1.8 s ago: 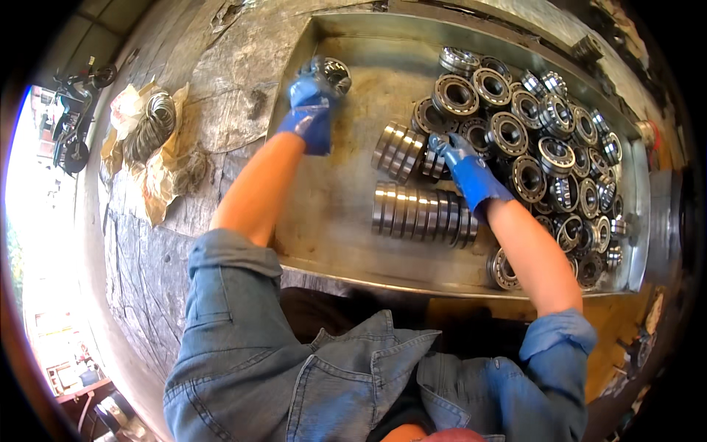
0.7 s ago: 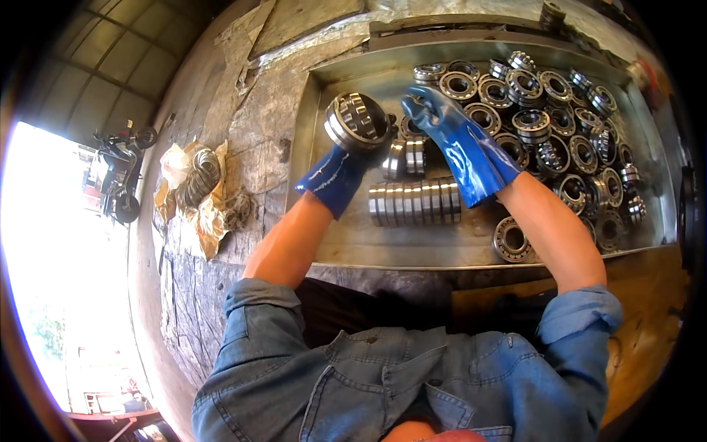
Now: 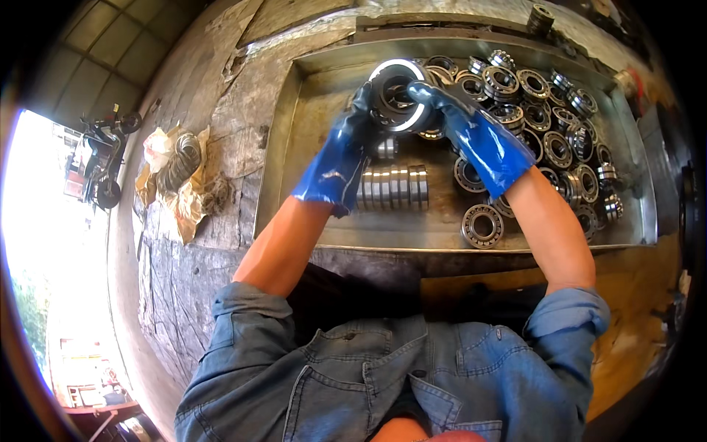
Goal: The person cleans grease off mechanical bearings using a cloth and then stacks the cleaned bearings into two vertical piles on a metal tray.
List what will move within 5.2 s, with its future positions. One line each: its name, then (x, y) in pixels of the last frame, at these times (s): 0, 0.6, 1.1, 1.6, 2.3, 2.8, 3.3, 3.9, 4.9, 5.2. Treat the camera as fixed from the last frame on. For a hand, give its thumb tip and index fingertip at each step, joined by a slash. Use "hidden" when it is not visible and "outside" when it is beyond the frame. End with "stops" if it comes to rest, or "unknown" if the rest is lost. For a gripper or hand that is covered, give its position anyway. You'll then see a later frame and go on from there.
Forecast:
steel roller bearing: (400, 96) (392, 113) (408, 126) (427, 115) (411, 126) (423, 128) (397, 139) (407, 144) stops
steel roller bearing: (437, 78) (437, 78) (437, 78) (437, 78) (437, 78) (437, 78) (437, 78) (409, 97) (424, 150) (420, 151)
left hand: (402, 97)/(396, 80) (354, 95)/(365, 93) (391, 116)/(398, 110) (386, 113)/(396, 108) (396, 114)/(404, 109) (372, 108)/(357, 94) (380, 136)/(380, 117) (395, 144)/(400, 122) (390, 126)/(380, 120) (386, 136)/(376, 129)
right hand: (398, 100)/(397, 80) (409, 94)/(397, 100) (406, 105)/(410, 96) (431, 103)/(431, 96) (406, 96)/(413, 90) (424, 106)/(433, 100) (399, 133)/(405, 128) (405, 115)/(399, 97) (420, 138)/(431, 134) (416, 134)/(427, 132)

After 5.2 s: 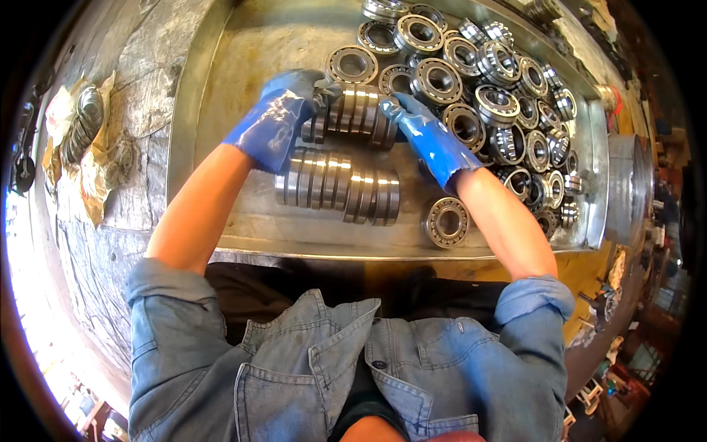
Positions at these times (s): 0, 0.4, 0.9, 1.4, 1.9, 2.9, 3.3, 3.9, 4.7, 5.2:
steel roller bearing: (352, 67) (346, 67) (348, 67) (351, 67) (353, 67) (353, 67) (353, 67) (308, 102) (309, 105) hidden
steel roller bearing: hidden hidden hidden hidden hidden hidden hidden hidden (407, 65) (417, 130)
left hand: (338, 94)/(324, 82) (353, 107)/(357, 79) (341, 94)/(341, 94) (353, 100)/(343, 95) (345, 108)/(354, 77) (307, 122)/(303, 71) (312, 85)/(313, 68) (294, 72)/(308, 68) (305, 70)/(306, 72) (371, 97)/(372, 83)
right hand: (385, 101)/(393, 95) (332, 66)/(334, 50) (333, 76)/(335, 73) (334, 85)/(342, 79) (357, 39)/(363, 28) (362, 94)/(361, 78) (367, 52)/(374, 47) (329, 74)/(340, 65) (431, 69)/(429, 58) (420, 112)/(421, 100)

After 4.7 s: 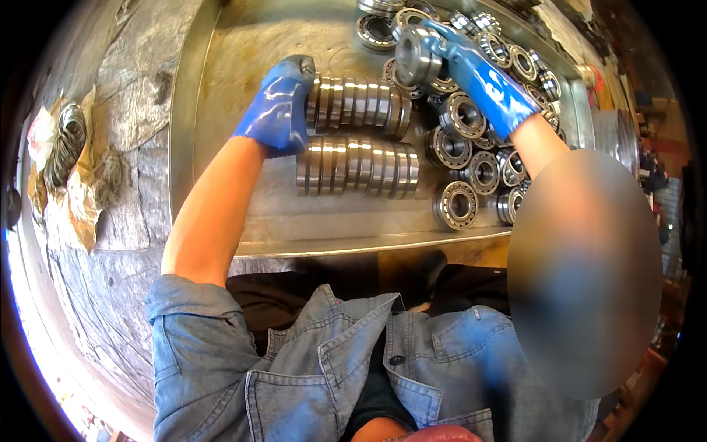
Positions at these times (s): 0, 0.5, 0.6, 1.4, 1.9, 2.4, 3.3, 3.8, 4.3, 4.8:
steel roller bearing: (415, 57) (422, 119) (409, 116) (413, 118) (413, 118) hidden hidden hidden hidden hidden
steel roller bearing: (442, 75) (442, 75) (442, 75) (452, 79) (440, 118) (443, 126) stops
steel roller bearing: (451, 146) (451, 146) (451, 146) (451, 146) (451, 146) (440, 155) (436, 175) (428, 175) stops
steel roller bearing: (456, 206) (456, 206) (456, 206) (456, 206) (456, 206) (456, 206) (456, 206) (451, 202) (446, 193) (448, 195)
left hand: (309, 65)/(307, 67) (377, 90)/(374, 76) (376, 101)/(380, 78) (374, 91)/(388, 77) (367, 99)/(394, 77) (393, 98)/(405, 82) (420, 111)/(431, 89) (397, 101)/(394, 77) (386, 90)/(376, 79) (375, 88)/(365, 78)
right hand: (437, 61)/(432, 51) (425, 102)/(421, 91) (415, 96)/(413, 86) (452, 71)/(457, 48) (446, 101)/(443, 88) (432, 152)/(428, 144) (449, 158)/(437, 145) (437, 220)/(443, 184) (427, 203)/(428, 187) (425, 205)/(432, 182)

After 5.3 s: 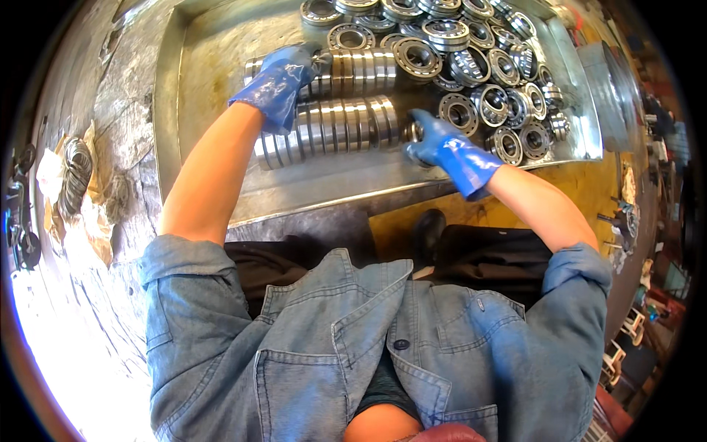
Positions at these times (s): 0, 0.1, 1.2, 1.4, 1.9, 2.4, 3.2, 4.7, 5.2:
steel roller bearing: (418, 138) (421, 131) (405, 119) stops
steel roller bearing: (350, 40) (350, 40) hidden hidden hidden hidden (265, 43) hidden hidden
left hand: (318, 63)/(320, 48) (314, 64)/(316, 51) (259, 57)/(258, 50) (258, 61)/(254, 58) (269, 55)/(269, 50) (271, 54)/(270, 50) (265, 45)/(251, 43) (298, 49)/(293, 27) (285, 37)/(285, 20)
right hand: (412, 146)/(415, 115) (411, 128)/(414, 105) (335, 51)/(340, 47) (338, 62)/(344, 55) (345, 50)/(352, 47) (331, 47)/(337, 44) (262, 28)/(259, 31) outside (306, 6)/outside

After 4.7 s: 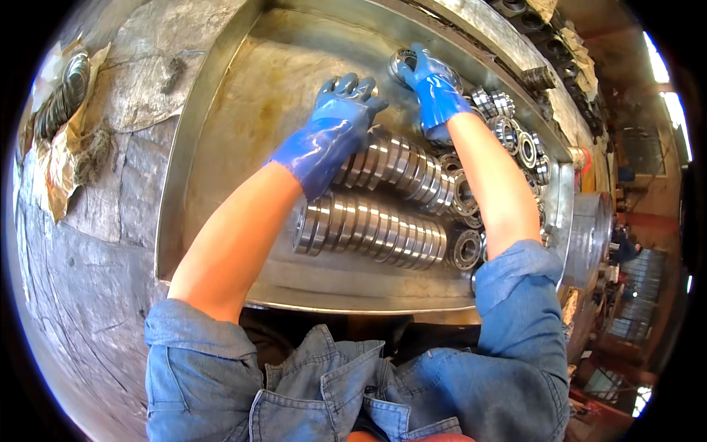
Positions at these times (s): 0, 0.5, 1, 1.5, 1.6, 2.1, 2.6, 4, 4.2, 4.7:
steel roller bearing: (407, 67) (400, 69) (387, 111) (387, 111) (387, 111) (387, 111) (387, 111) hidden hidden hidden
steel roller bearing: (405, 91) (405, 91) (405, 91) (405, 91) (418, 122) (414, 110) (418, 124) stops
steel roller bearing: hidden hidden hidden hidden hidden hidden (439, 128) (466, 121) (459, 126) (442, 130)
left hand: (375, 127)/(380, 99) (370, 108)/(379, 88) (366, 109)/(375, 85) unknown
right hand: (399, 62)/(413, 50) (388, 70)/(399, 57) (403, 91)/(405, 83) (414, 102)/(410, 79) (416, 109)/(409, 89) (414, 107)/(423, 101) (435, 101)/(432, 100) (455, 111)/(469, 102) (447, 134)/(458, 107) (446, 123)/(444, 106)

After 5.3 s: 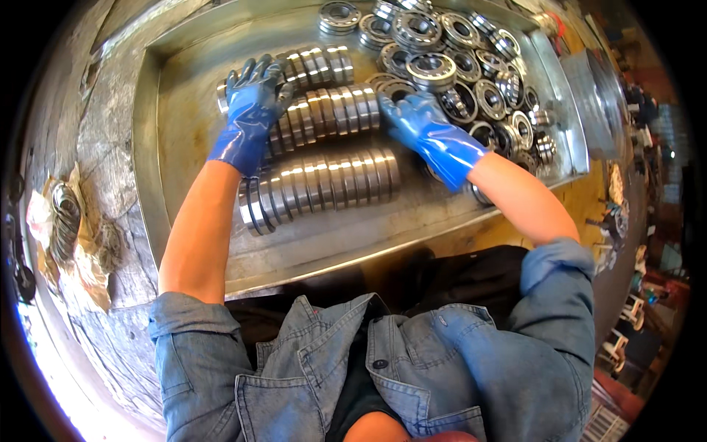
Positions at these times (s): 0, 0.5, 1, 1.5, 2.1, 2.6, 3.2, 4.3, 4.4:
steel roller bearing: (420, 162) (397, 164) (398, 163) (399, 163) hidden hidden hidden hidden hidden
steel roller bearing: hidden (450, 151) (432, 152) (425, 173) (427, 173) (425, 172) (420, 169) (411, 176) (411, 176)
steel roller bearing: hidden (433, 113) (433, 113) (433, 113) (415, 109) (422, 113) (434, 169) (429, 176) (429, 176)
steel roller bearing: (456, 102) (456, 102) (456, 102) (456, 102) (456, 102) (456, 102) (456, 102) (435, 125) (436, 126)
left hand: (286, 86)/(281, 60) (276, 88)/(272, 63) (405, 195)/(415, 156) (405, 163)/(404, 126) (434, 175)/(426, 144) (429, 185)/(422, 139) (421, 180)/(423, 130) (419, 149)/(404, 129) (418, 148)/(404, 129)
right hand: (395, 134)/(382, 98) (402, 145)/(395, 129) (406, 173)/(401, 149) (422, 162)/(418, 137) (400, 118)/(391, 101) (414, 108)/(415, 110) (444, 144)/(438, 127) (434, 113)/(431, 96) (434, 113)/(430, 98)

